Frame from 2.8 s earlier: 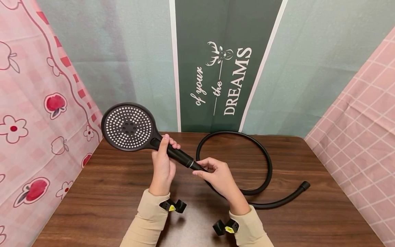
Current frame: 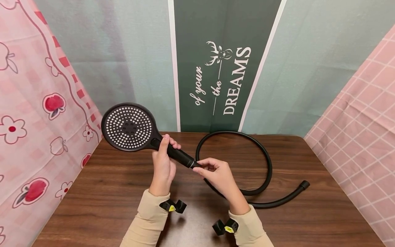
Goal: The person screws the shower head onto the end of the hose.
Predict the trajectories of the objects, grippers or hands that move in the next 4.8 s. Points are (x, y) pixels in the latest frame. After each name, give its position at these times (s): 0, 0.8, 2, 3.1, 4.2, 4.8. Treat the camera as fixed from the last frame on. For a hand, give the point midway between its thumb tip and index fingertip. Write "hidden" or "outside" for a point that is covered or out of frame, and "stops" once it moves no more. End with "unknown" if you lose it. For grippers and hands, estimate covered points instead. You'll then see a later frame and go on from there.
black handheld shower head: (146, 136) (146, 136) (156, 135) (149, 130) (155, 148) (156, 152)
left hand: (170, 137) (170, 137) (130, 128) (119, 121) (134, 142) (135, 146)
right hand: (198, 169) (198, 171) (206, 166) (192, 160) (187, 176) (187, 178)

